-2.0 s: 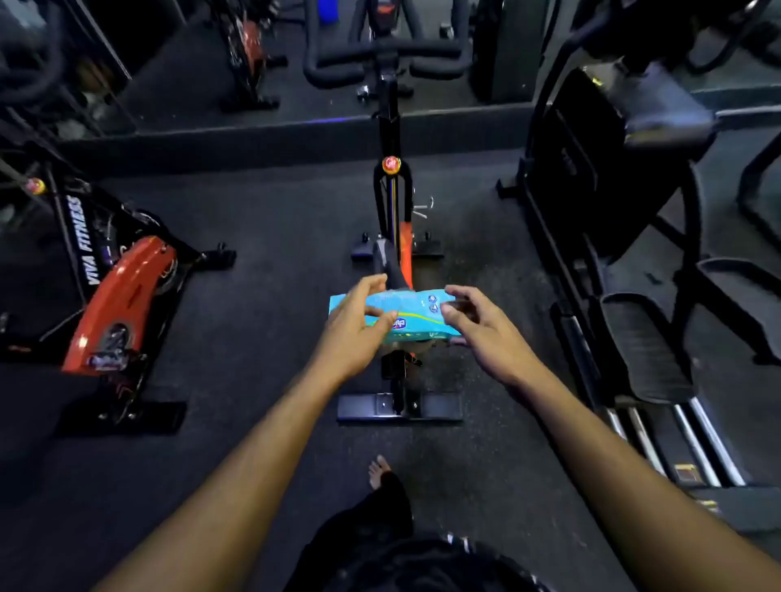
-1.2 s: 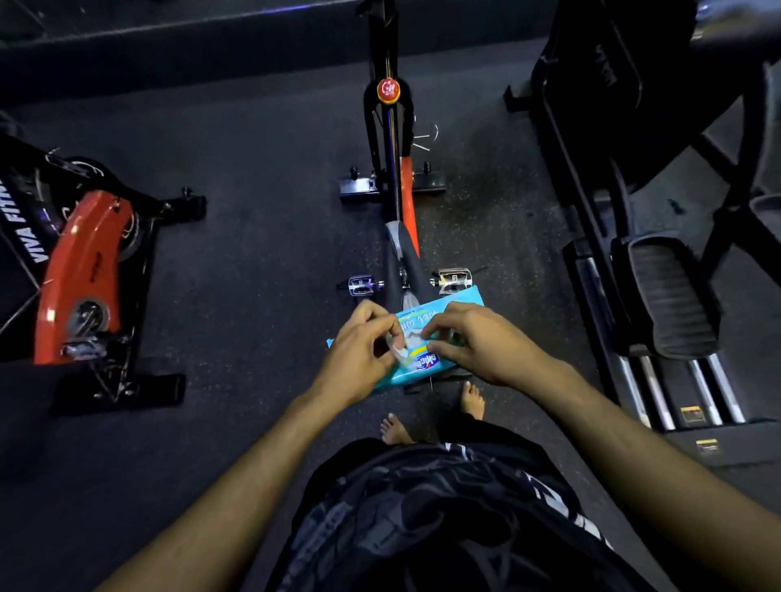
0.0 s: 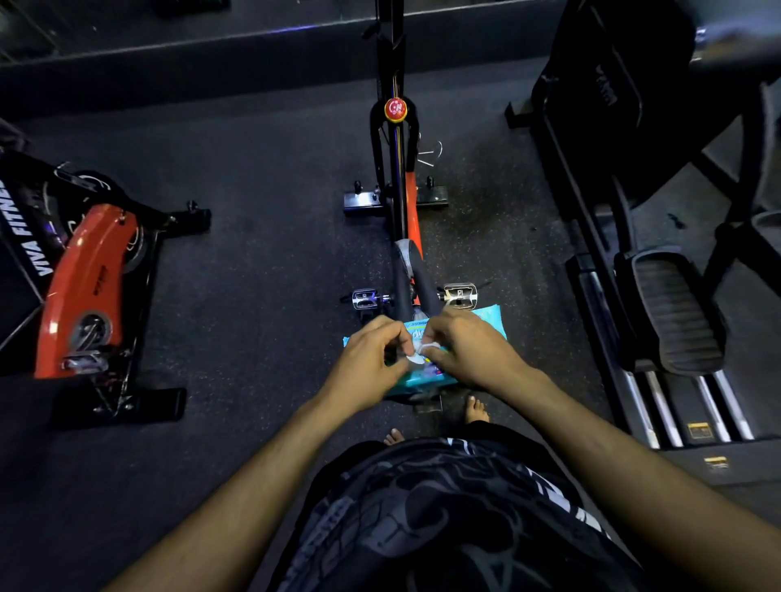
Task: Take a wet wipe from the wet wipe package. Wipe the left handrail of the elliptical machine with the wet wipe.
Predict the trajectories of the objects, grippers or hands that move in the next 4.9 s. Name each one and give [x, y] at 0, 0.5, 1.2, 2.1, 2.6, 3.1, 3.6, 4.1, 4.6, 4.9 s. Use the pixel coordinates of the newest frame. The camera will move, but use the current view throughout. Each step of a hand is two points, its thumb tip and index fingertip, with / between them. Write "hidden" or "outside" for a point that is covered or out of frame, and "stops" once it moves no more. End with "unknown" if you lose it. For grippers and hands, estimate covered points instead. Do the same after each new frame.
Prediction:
white wet wipe: [422, 350] [450, 297] [497, 281] outside outside outside outside outside outside outside
left hand: [405, 361]/[408, 356] [397, 330]/[411, 296] [469, 266]/[467, 244] outside outside outside outside outside outside outside
right hand: [422, 350]/[426, 345] [456, 294]/[461, 268] [522, 292]/[505, 260] outside outside outside outside outside outside outside

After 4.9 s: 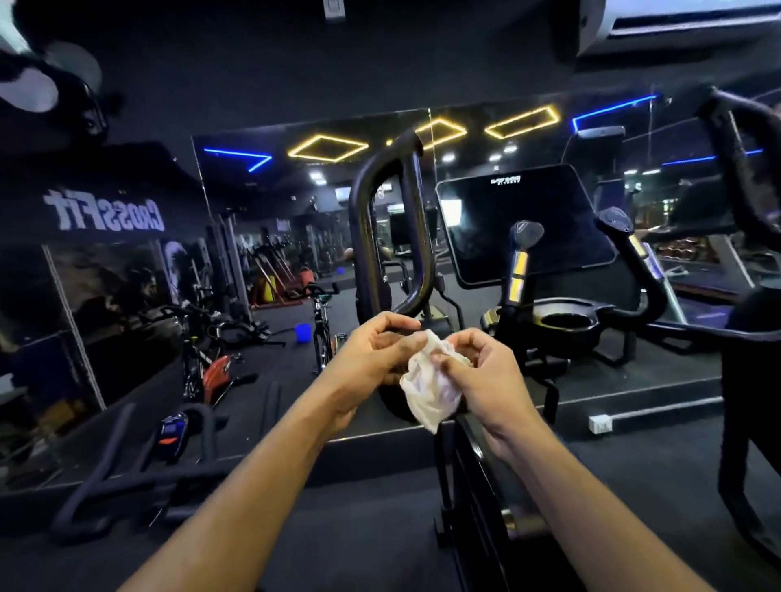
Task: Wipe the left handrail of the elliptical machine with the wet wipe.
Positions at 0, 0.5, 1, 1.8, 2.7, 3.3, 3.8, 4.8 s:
white wet wipe: [431, 381] [391, 291] [401, 245] [391, 139] [390, 144] [380, 156] [382, 153] [387, 150]
left hand: [426, 340]/[423, 333] [389, 254]/[388, 260] [387, 210]/[392, 220] [377, 207]/[365, 191] [375, 204]/[367, 188] stops
right hand: [429, 357]/[436, 352] [390, 268]/[394, 274] [400, 223]/[402, 232] [395, 142]/[392, 137] [408, 154]/[396, 142] [403, 172]/[380, 150] [398, 163]/[393, 163] [402, 156]/[399, 157]

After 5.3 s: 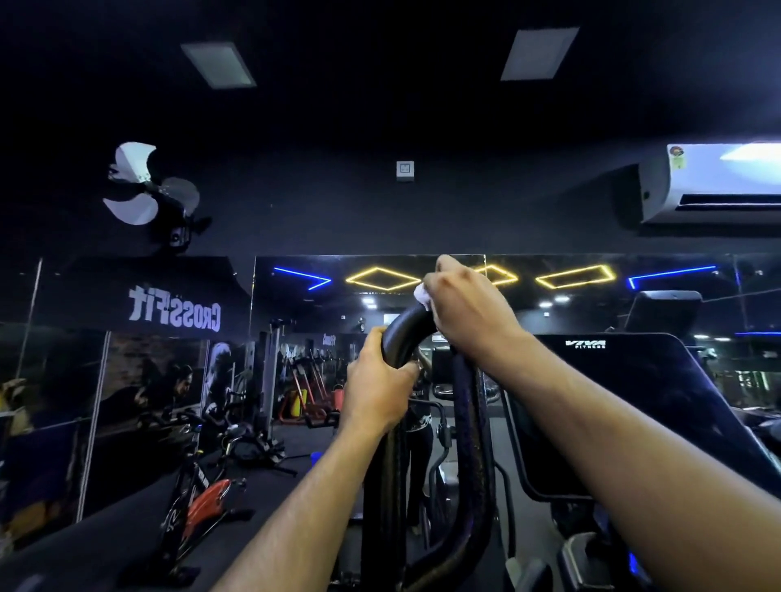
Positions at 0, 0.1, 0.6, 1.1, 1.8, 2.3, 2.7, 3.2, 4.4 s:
white wet wipe: [422, 294] [412, 301] [409, 308] [398, 310] [396, 312] [387, 322] [384, 324] [379, 342] [384, 368]
left hand: [411, 361]/[402, 334] [410, 363]/[402, 335] [411, 362]/[405, 337] [414, 365]/[407, 341] [421, 363]/[407, 346] [369, 347]/[408, 367] [365, 344]/[405, 363] [360, 344]/[409, 355] [369, 355]/[400, 366]
right hand: [438, 296]/[433, 302] [417, 294]/[416, 301] [424, 320]/[414, 314] [415, 332]/[405, 324] [408, 306]/[406, 306] [397, 320]/[393, 319] [389, 325]/[385, 321] [392, 366]/[378, 348] [410, 382]/[396, 369]

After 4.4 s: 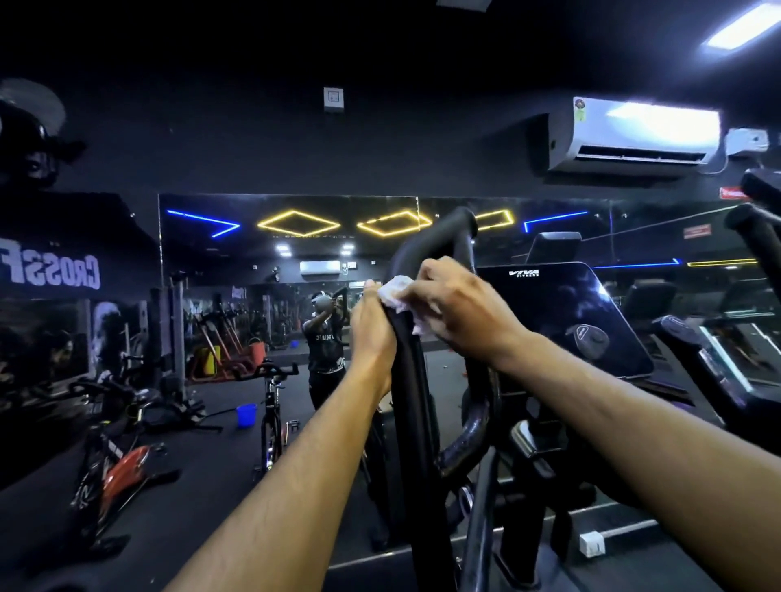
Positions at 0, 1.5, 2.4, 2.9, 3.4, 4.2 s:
white wet wipe: [398, 294] [488, 222] [470, 223] [479, 228] [416, 256] [412, 319]
left hand: [375, 284]/[405, 294] [435, 242]/[429, 208] [453, 220]/[433, 220] [407, 210]/[412, 224] [372, 303]/[411, 338] [367, 303]/[390, 327]
right hand: [424, 305]/[410, 294] [500, 228]/[490, 220] [476, 234]/[464, 231] [486, 237]/[475, 240] [435, 268]/[427, 265] [428, 333]/[418, 325]

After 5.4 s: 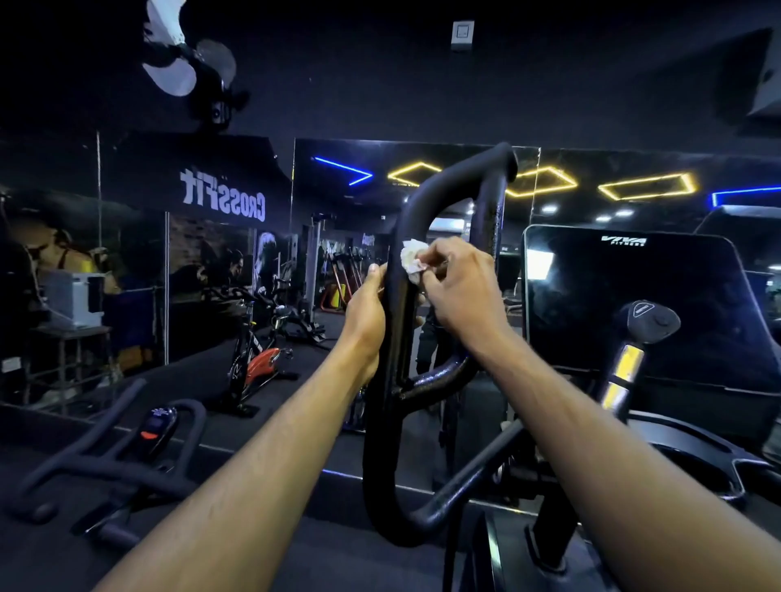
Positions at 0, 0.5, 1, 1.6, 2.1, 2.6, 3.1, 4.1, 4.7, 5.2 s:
white wet wipe: [414, 259] [409, 199] [387, 219] [387, 205] [376, 230] [367, 289] [365, 276] [408, 244] [393, 343] [409, 250]
left hand: [373, 269]/[410, 279] [373, 283]/[430, 316] [370, 282]/[426, 319] [371, 280]/[423, 321] [371, 283]/[426, 314] [377, 292]/[416, 304] [381, 303]/[421, 324] [385, 298]/[424, 331] [380, 304]/[424, 337] [366, 316]/[420, 346]
right hand: [429, 269]/[421, 264] [423, 220]/[423, 210] [405, 227]/[403, 229] [410, 205]/[406, 214] [383, 232]/[394, 237] [384, 289]/[377, 291] [380, 289]/[379, 290] [422, 260]/[414, 248] [409, 364]/[394, 352] [421, 268]/[416, 253]

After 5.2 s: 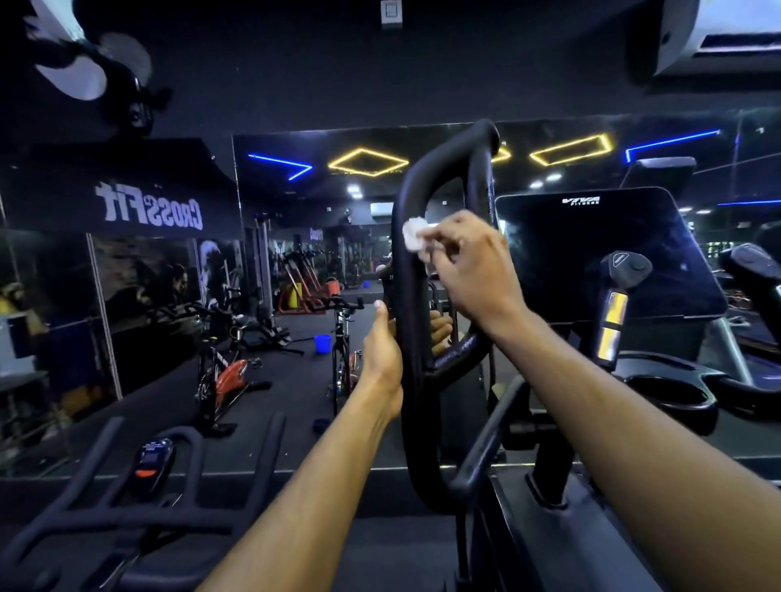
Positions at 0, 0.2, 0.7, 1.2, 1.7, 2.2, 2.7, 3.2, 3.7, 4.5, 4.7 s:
white wet wipe: [417, 233] [414, 211] [411, 162] [389, 195] [392, 214] [390, 239] [388, 265] [384, 277] [384, 318] [378, 356] [385, 364]
left hand: [376, 305]/[431, 325] [374, 290]/[430, 310] [368, 207]/[419, 205] [370, 219]/[425, 216] [357, 227]/[412, 220] [361, 244]/[412, 239] [355, 250]/[406, 246] [348, 262]/[399, 259] [352, 291]/[403, 290] [359, 306]/[412, 304] [360, 314]/[415, 312]
right hand: [431, 249]/[424, 235] [423, 217]/[418, 209] [426, 175]/[421, 164] [414, 209]/[400, 205] [418, 221]/[398, 218] [401, 249]/[396, 249] [408, 272]/[397, 273] [402, 290]/[395, 288] [401, 332]/[396, 333] [388, 361]/[388, 363] [399, 359]/[404, 365]

